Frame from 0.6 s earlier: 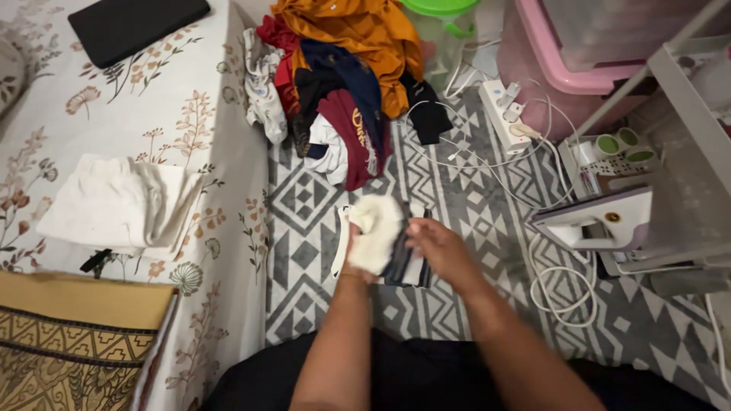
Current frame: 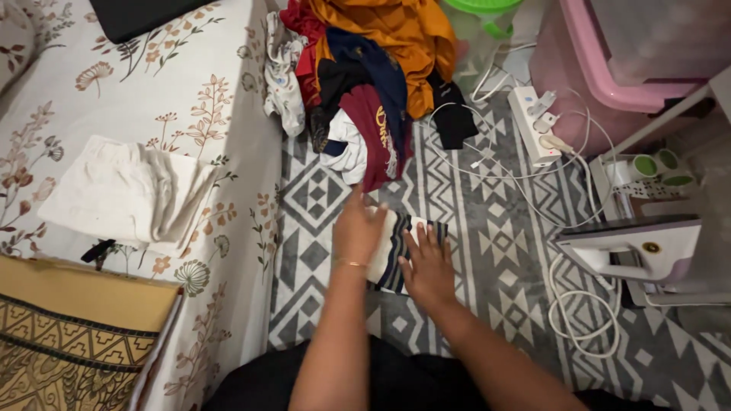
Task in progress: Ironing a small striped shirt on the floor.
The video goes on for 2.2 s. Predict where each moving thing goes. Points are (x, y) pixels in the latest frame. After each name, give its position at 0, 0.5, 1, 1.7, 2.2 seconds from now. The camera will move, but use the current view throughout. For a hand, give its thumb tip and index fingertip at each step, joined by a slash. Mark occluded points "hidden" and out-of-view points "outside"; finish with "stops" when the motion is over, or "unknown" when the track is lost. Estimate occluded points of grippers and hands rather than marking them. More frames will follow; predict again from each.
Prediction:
small white and navy striped shirt: (395, 253) (400, 257) (392, 257) (275, 270) (106, 208)
left hand: (388, 206)/(367, 192) (395, 242)/(387, 218) (400, 249)/(379, 243) (205, 292)/(245, 244) (45, 215)/(63, 207)
right hand: (402, 258)/(408, 232) (411, 262)/(416, 235) (403, 255)/(410, 242) (302, 226)/(300, 209) (110, 155)/(92, 144)

